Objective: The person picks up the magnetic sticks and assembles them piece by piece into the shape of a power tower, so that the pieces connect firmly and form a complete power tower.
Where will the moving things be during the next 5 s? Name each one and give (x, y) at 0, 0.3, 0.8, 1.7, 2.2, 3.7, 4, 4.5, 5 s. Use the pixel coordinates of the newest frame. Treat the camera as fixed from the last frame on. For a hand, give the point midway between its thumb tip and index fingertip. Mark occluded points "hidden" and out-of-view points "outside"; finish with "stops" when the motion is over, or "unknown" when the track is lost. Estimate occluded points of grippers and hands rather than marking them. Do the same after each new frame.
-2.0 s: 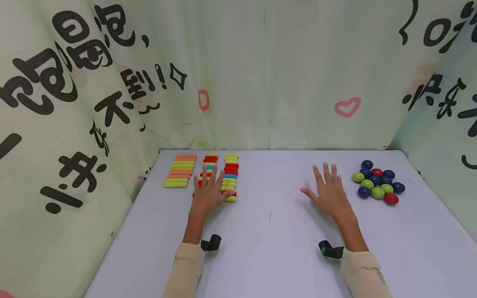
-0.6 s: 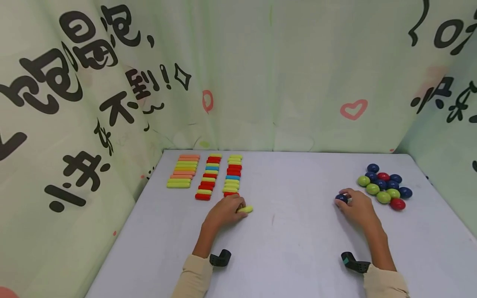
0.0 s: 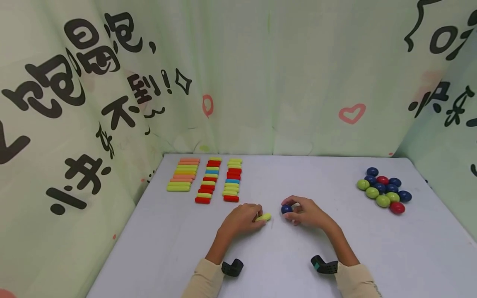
dark blue magnetic ball: (286, 209) (277, 214) (277, 210) (273, 206) (270, 208) (261, 215) (255, 212) (250, 206) (249, 205)
short yellow magnetic stick: (263, 218) (266, 219) (267, 220) (274, 222) (274, 222) (272, 226) (269, 219) (264, 206) (263, 204)
short red magnetic stick: (231, 199) (231, 199) (231, 199) (241, 206) (255, 212) (253, 230) (253, 227) (256, 220) (256, 219)
red magnetic ball: (397, 208) (397, 208) (397, 208) (397, 208) (397, 208) hidden (398, 207) (397, 208) (341, 187)
left hand: (269, 219) (269, 219) (257, 207) (248, 207) (261, 213) (271, 214) (267, 210) (260, 204) (260, 203)
right hand: (289, 209) (280, 212) (280, 210) (278, 205) (275, 205) (396, 195) (405, 204) (401, 206) (343, 185)

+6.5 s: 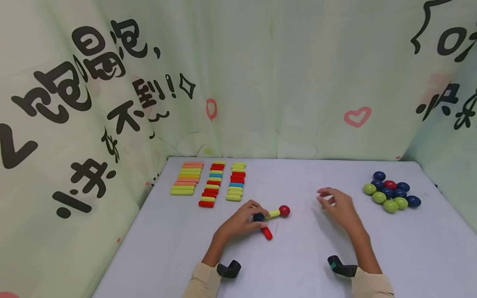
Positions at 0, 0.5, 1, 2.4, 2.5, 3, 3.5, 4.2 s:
dark blue magnetic ball: (259, 218) (257, 219) (256, 221) (255, 214) (258, 217) (277, 236) stops
short yellow magnetic stick: (273, 214) (272, 215) (270, 213) (263, 204) (263, 205) (265, 225) stops
short red magnetic stick: (266, 233) (266, 231) (265, 231) (270, 218) (273, 218) (283, 222) stops
red magnetic ball: (284, 211) (284, 211) (281, 210) (267, 195) (266, 195) (255, 216) stops
green magnetic ball: (391, 206) (392, 210) (393, 215) (285, 219) (286, 219) (289, 213) (285, 209) (285, 210)
short yellow magnetic stick: (233, 199) (233, 199) (233, 199) (233, 199) (233, 199) (234, 198) (233, 203) (253, 203)
left hand: (273, 219) (272, 227) (270, 226) (267, 208) (259, 203) (244, 204) (242, 203) (260, 203)
right hand: (323, 195) (385, 201) (393, 210) (286, 219) (288, 219) (292, 214) (290, 207) (289, 207)

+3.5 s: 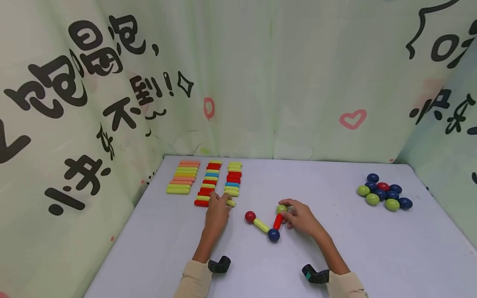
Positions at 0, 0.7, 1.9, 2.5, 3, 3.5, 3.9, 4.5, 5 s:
short yellow magnetic stick: (262, 225) (261, 226) (264, 230) (265, 233) (266, 227) (268, 216) (264, 218) stops
red magnetic ball: (250, 217) (250, 218) hidden (252, 220) (254, 217) (261, 205) (257, 207) stops
short yellow magnetic stick: (230, 203) (249, 203) (265, 215) (265, 218) (267, 213) (275, 206) (270, 207) stops
short red magnetic stick: (201, 203) (201, 203) (201, 203) (201, 203) (201, 203) (205, 202) (207, 205) (249, 198) (254, 202)
left hand: (238, 203) (256, 203) (268, 214) (271, 216) (256, 209) (216, 202) (219, 206) (257, 196) (263, 199)

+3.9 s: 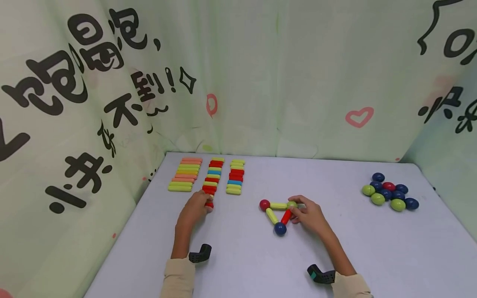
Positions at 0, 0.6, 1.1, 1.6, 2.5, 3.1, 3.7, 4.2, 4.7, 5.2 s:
dark blue magnetic ball: (280, 228) (280, 228) (280, 228) (280, 228) (264, 216) (256, 213) (256, 214) (257, 211) (261, 196) (260, 196)
short yellow magnetic stick: (271, 216) (271, 216) (271, 216) (271, 216) (267, 204) (264, 202) (264, 202) (266, 201) (275, 197) (274, 199)
short red magnetic stick: (286, 217) (286, 217) (286, 217) (286, 217) (277, 214) (270, 215) (269, 215) (270, 213) (269, 206) (265, 206)
red magnetic ball: (265, 204) (265, 204) (265, 204) (265, 204) (270, 194) (271, 194) (271, 194) (272, 193) (288, 197) (287, 201)
green magnetic ball: (292, 205) (292, 205) (292, 205) (292, 205) (291, 210) (284, 216) (284, 215) (284, 215) (277, 217) (271, 221)
short red magnetic stick: (209, 204) (251, 197) (257, 201) (259, 201) (272, 186) (272, 187) (272, 186) (274, 185) (290, 189) (289, 194)
short yellow magnetic stick: (205, 197) (205, 197) (205, 197) (205, 197) (209, 199) (250, 198) (256, 203) (257, 201) (263, 188) (263, 188)
left hand: (221, 205) (259, 195) (265, 198) (266, 200) (216, 199) (257, 197) (263, 201) (233, 190) (216, 192) (221, 197)
right hand: (295, 202) (288, 205) (287, 205) (287, 207) (292, 208) (284, 210) (282, 210) (282, 213) (282, 214) (287, 214)

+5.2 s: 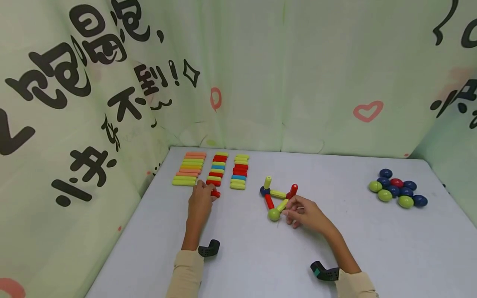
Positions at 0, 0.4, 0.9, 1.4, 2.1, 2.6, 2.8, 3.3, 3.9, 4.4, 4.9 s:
dark blue magnetic ball: (265, 190) (265, 190) (265, 190) (265, 190) (264, 196) (264, 199) (264, 199) (264, 205) (265, 210) stops
short yellow magnetic stick: (278, 194) (278, 194) (278, 194) (278, 194) (278, 197) (278, 199) (278, 199) (278, 201) (277, 203) (279, 203) (275, 198)
short red magnetic stick: (269, 202) (269, 202) (269, 202) (269, 204) (270, 207) (272, 210) (273, 210) (277, 214) (279, 216) (281, 217) (282, 211)
red magnetic ball: (291, 196) (291, 196) (291, 196) (291, 196) (291, 199) (291, 199) (291, 199) (290, 197) (287, 197) (286, 197) (280, 190)
green magnetic ball: (274, 214) (274, 214) (274, 214) (274, 214) (277, 220) (282, 223) (281, 223) (288, 225) (293, 225) (295, 225) (296, 213)
short red magnetic stick: (294, 190) (294, 190) (294, 190) (294, 190) (293, 191) (294, 191) (294, 191) (292, 190) (289, 190) (288, 190) (281, 183)
short yellow magnetic stick: (268, 182) (268, 182) (268, 182) (268, 182) (266, 187) (266, 190) (266, 190) (266, 196) stops
short red magnetic stick: (215, 194) (257, 195) (276, 206) (277, 209) (278, 210) (282, 213) (282, 213) (289, 215) (293, 215) (296, 215) (296, 205)
green magnetic ball: (385, 195) (385, 195) (385, 195) (385, 195) (384, 194) (377, 198) (372, 199) (318, 186) (292, 182) (290, 181) (283, 174)
left hand: (224, 192) (264, 194) (282, 204) (285, 208) (270, 193) (272, 195) (273, 196) (275, 203) (276, 207) stops
right hand: (291, 210) (301, 196) (298, 197) (307, 192) (385, 188) (382, 195) (376, 196) (321, 183) (297, 181) (324, 177) (379, 179)

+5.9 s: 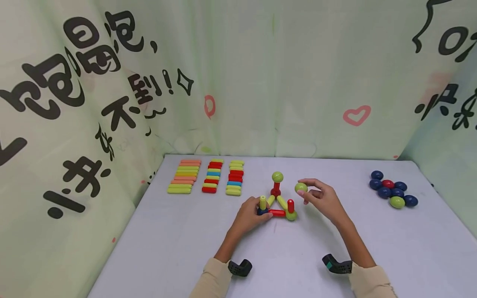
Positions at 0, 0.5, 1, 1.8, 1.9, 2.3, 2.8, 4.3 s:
dark blue magnetic ball: (262, 212) (262, 211) (268, 223) (273, 223) (274, 223) (273, 223) (279, 226) (279, 220)
short red magnetic stick: (278, 214) (278, 213) (281, 219) (286, 218) (286, 218) (286, 218) (289, 218) (285, 207)
red magnetic ball: (276, 193) (275, 193) (270, 199) (274, 198) (273, 198) (274, 198) (273, 200) (262, 197)
green magnetic ball: (291, 216) (291, 215) (294, 216) (299, 215) (299, 215) (299, 215) (301, 212) hidden
short red magnetic stick: (277, 186) (277, 187) (271, 192) (275, 192) (275, 192) (274, 192) (273, 194) (264, 192)
short yellow magnetic stick: (262, 203) (262, 203) (268, 213) (273, 214) (273, 213) (273, 213) (277, 217) (278, 211)
green magnetic ball: (277, 177) (277, 177) (272, 183) (276, 182) (276, 182) (275, 183) (275, 185) (265, 182)
green magnetic ball: (301, 189) (289, 197) (292, 199) (297, 198) (297, 198) (297, 198) (300, 197) (288, 184)
green magnetic ball: (397, 202) (397, 202) (397, 202) (396, 202) (397, 202) (395, 207) (361, 190) (277, 202)
left hand: (275, 210) (275, 210) (273, 219) (278, 207) (279, 207) (280, 206) (284, 209) (272, 198)
right hand: (304, 186) (293, 196) (313, 186) (395, 196) (396, 196) (395, 203) (360, 185) (292, 190)

